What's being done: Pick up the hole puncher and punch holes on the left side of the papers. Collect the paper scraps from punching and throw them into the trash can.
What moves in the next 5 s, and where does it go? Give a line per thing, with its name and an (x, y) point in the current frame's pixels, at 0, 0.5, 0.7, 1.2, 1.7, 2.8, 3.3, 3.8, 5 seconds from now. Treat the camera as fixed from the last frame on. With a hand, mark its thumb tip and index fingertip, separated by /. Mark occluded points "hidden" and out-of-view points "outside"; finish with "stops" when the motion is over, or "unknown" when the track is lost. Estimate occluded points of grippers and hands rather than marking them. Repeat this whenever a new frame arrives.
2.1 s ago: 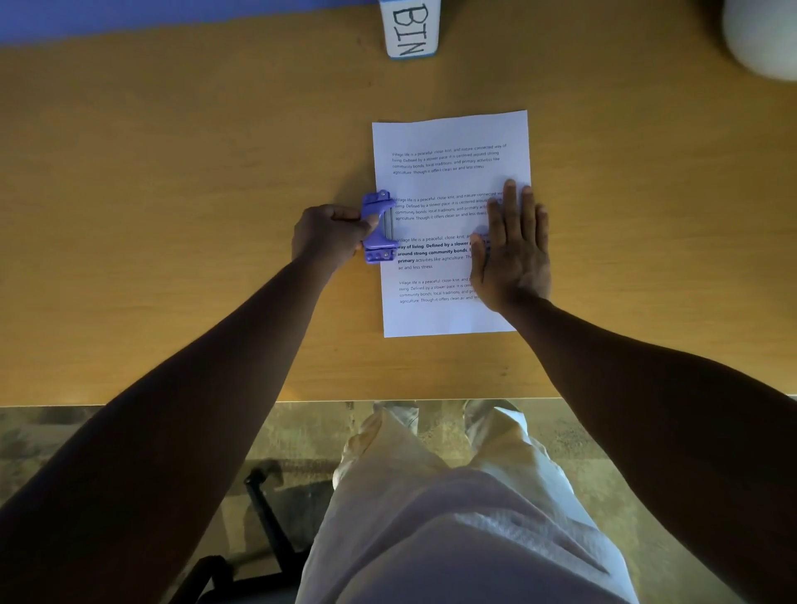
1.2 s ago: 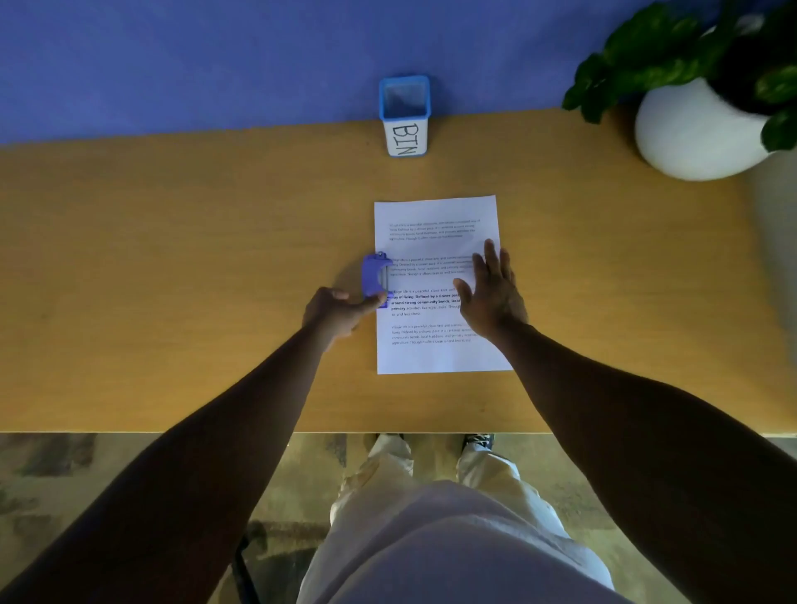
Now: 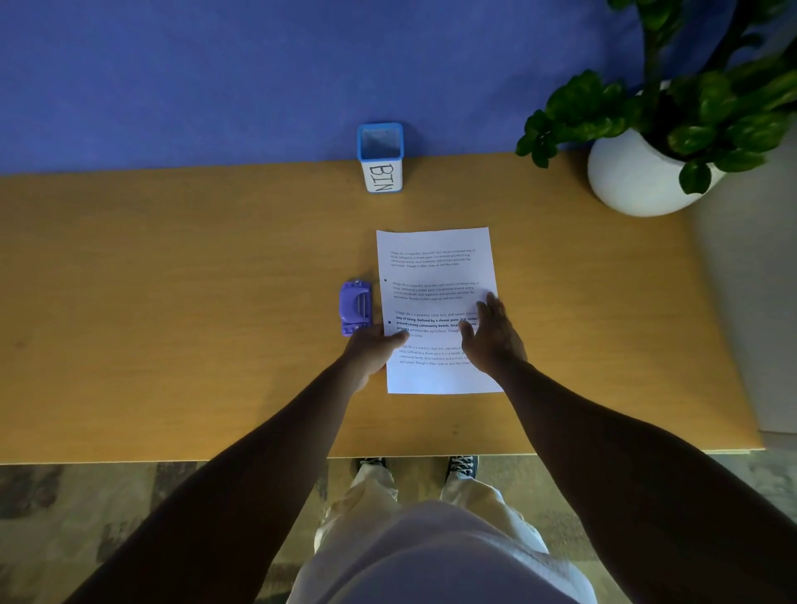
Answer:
printed white paper: (440, 310) (440, 294) (437, 273) (428, 252) (431, 255) (462, 233) (456, 249) (432, 244) (517, 253)
left hand: (407, 332)/(403, 329) (393, 315)/(399, 305) (385, 301)/(395, 291) (375, 282)/(377, 283) (365, 257)/(367, 264) (416, 262)/(413, 256) (425, 281)/(410, 276) (406, 269)/(404, 265) (467, 252)/(463, 250)
right hand: (462, 321)/(479, 297) (483, 293)/(496, 288) (486, 281)/(510, 280) (483, 269)/(482, 262) (489, 271)/(488, 259) (497, 265)/(505, 244) (499, 282)/(506, 263) (489, 249)/(497, 228) (579, 254)/(573, 242)

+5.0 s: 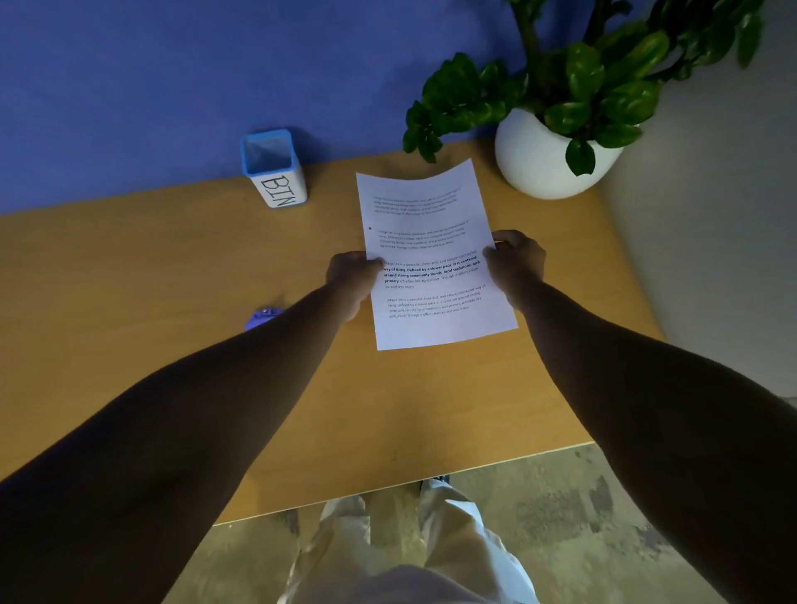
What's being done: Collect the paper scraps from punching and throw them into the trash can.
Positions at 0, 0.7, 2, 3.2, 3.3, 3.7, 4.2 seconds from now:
purple hole puncher: (263, 319) (263, 319) (263, 319) (277, 337) (278, 337) (279, 334) (204, 337)
printed white paper: (433, 255) (444, 232) stops
left hand: (381, 261)/(378, 259) (395, 237)/(393, 240) (328, 276)/(326, 255) (246, 327)/(247, 339) (246, 327)/(249, 339) (244, 325)/(250, 335) (163, 327)/(170, 336)
right hand: (495, 248)/(488, 235) (505, 224)/(499, 214) (389, 275)/(403, 248) (309, 346)/(318, 319) stops

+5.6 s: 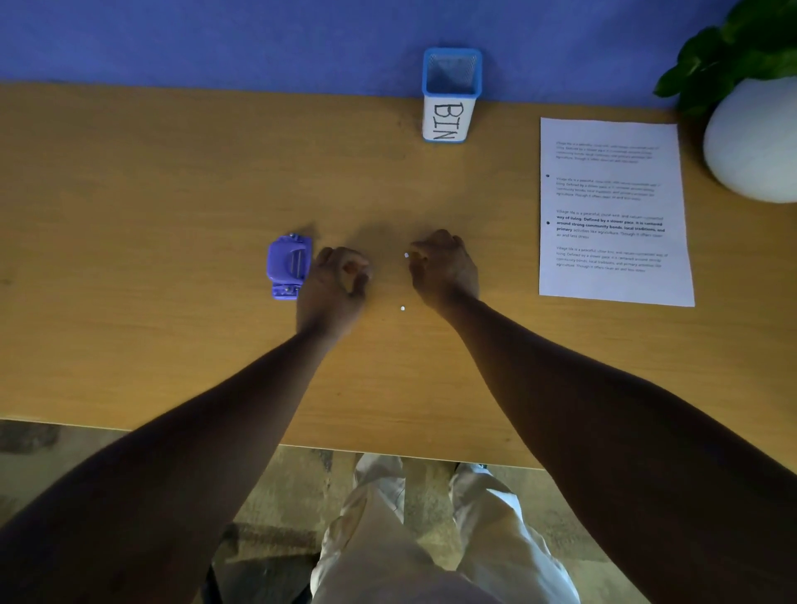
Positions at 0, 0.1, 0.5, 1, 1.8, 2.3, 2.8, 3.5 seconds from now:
left hand: (363, 273)/(365, 267) (380, 285)/(385, 277) (392, 299)/(397, 293) (408, 315)/(402, 302) (394, 290)/(394, 289) (412, 145)/(414, 147) (437, 53)/(437, 59) (449, 56)/(438, 67)
right hand: (414, 258)/(411, 252) (412, 255)/(408, 247) (408, 253)/(404, 251) (414, 257)/(411, 257) (424, 245)/(423, 248) (443, 154)/(443, 152) (471, 56)/(458, 60) (475, 58)/(464, 64)

